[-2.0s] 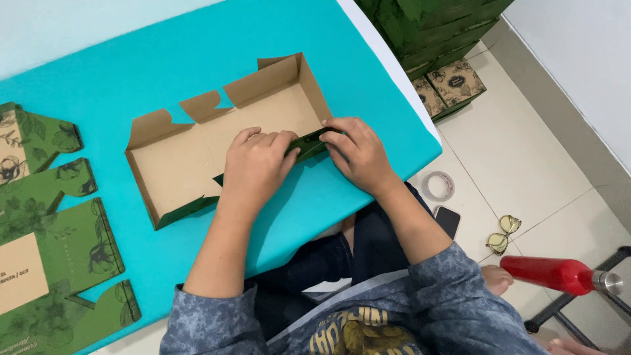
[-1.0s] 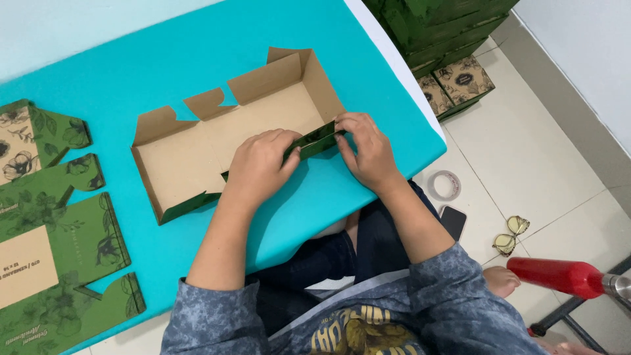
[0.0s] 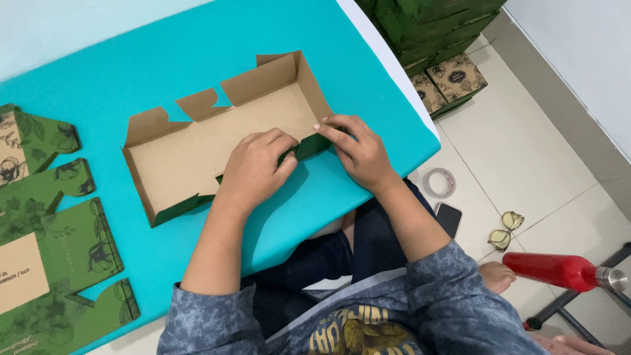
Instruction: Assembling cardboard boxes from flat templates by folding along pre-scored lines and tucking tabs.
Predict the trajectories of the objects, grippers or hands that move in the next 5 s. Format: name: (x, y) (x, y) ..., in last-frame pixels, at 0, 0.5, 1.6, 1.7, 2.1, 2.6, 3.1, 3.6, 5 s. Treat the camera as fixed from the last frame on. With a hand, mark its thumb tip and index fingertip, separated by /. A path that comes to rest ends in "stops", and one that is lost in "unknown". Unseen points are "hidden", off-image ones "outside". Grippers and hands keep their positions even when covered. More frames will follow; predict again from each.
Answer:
green floral cardboard box: (227, 138) (228, 136) (226, 138) (225, 138) (227, 137) (232, 140) (218, 144) (185, 101) (183, 87)
left hand: (294, 154)/(295, 147) (288, 152)/(287, 155) (287, 151)/(287, 161) (293, 154)/(288, 159) (292, 151)/(294, 144) (209, 148)/(198, 118) (217, 200)/(192, 181) (209, 146)/(202, 146) (215, 129)/(214, 132)
right hand: (331, 133)/(314, 126) (335, 133)/(310, 128) (326, 141)/(301, 139) (325, 140)/(302, 136) (326, 139)/(314, 120) (320, 140)/(305, 129) (315, 138)/(301, 131) (281, 112)/(280, 109) (268, 115)/(251, 119)

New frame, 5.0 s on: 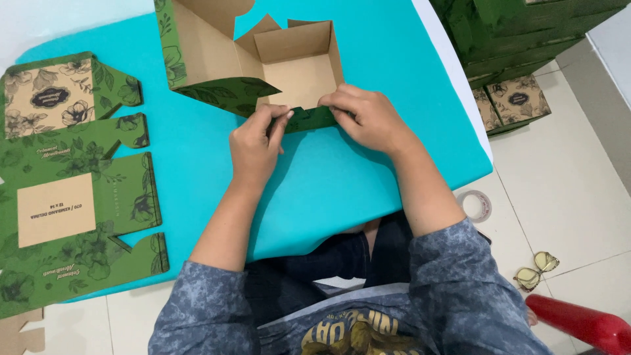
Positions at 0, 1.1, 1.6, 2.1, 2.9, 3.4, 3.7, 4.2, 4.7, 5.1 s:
green floral cardboard box: (268, 67) (276, 72) (286, 69) (271, 67) (279, 70) (290, 69) (289, 72) (293, 70) (294, 66) (297, 68)
left hand: (287, 112)/(286, 114) (269, 121)/(272, 112) (255, 101)/(228, 74) (285, 121)/(287, 105) (287, 126)/(284, 106) (286, 126)/(286, 115) (284, 123)/(281, 111) (285, 121)/(281, 110) (295, 128)/(288, 115) (290, 119)/(284, 110)
right hand: (336, 108)/(320, 109) (372, 87)/(349, 58) (344, 116)/(324, 96) (338, 99)/(322, 80) (324, 116)/(297, 103) (336, 100)/(333, 73) (332, 100)/(326, 90) (340, 96)/(338, 92) (342, 96)/(342, 94) (341, 98)/(341, 96)

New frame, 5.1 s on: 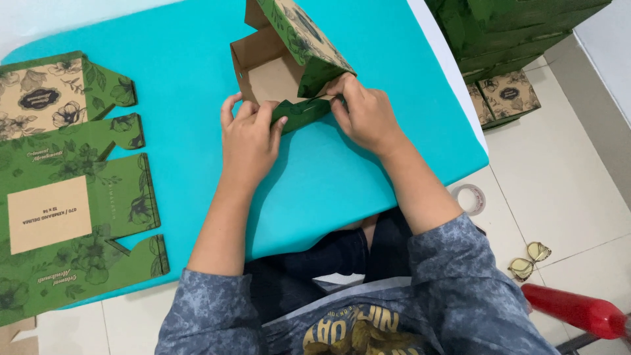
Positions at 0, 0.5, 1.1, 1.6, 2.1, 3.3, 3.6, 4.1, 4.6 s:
green floral cardboard box: (290, 63) (286, 67) (284, 76) stops
left hand: (284, 115)/(277, 106) (281, 120)/(279, 106) (287, 125)/(283, 112) (290, 126)/(285, 113) (282, 119)/(279, 105) (281, 118)/(275, 111) (278, 116)/(273, 114) (287, 126)/(281, 108) (285, 121)/(288, 107)
right hand: (334, 94)/(335, 91) (327, 100)/(325, 93) (322, 103)/(307, 95) (316, 109)/(303, 100) (318, 109)/(307, 99) (320, 112)/(309, 100) (311, 118)/(307, 99) (312, 117)/(311, 105) (320, 113)/(310, 100)

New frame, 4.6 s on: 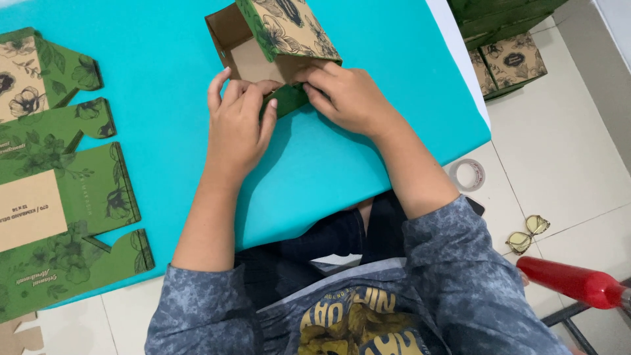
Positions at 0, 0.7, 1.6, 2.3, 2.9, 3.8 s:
green floral cardboard box: (271, 52) (266, 57) (274, 72) (278, 75) (274, 70) (268, 74)
left hand: (272, 101)/(274, 85) (277, 98)/(265, 92) (183, 73)/(164, 31) (226, 93)/(197, 33) (206, 76)/(184, 41) (199, 79)/(186, 47)
right hand: (310, 91)/(299, 76) (313, 93)/(297, 79) (344, 70)/(337, 70) (332, 54)/(331, 26) (336, 47)/(331, 29) (325, 63)/(322, 40)

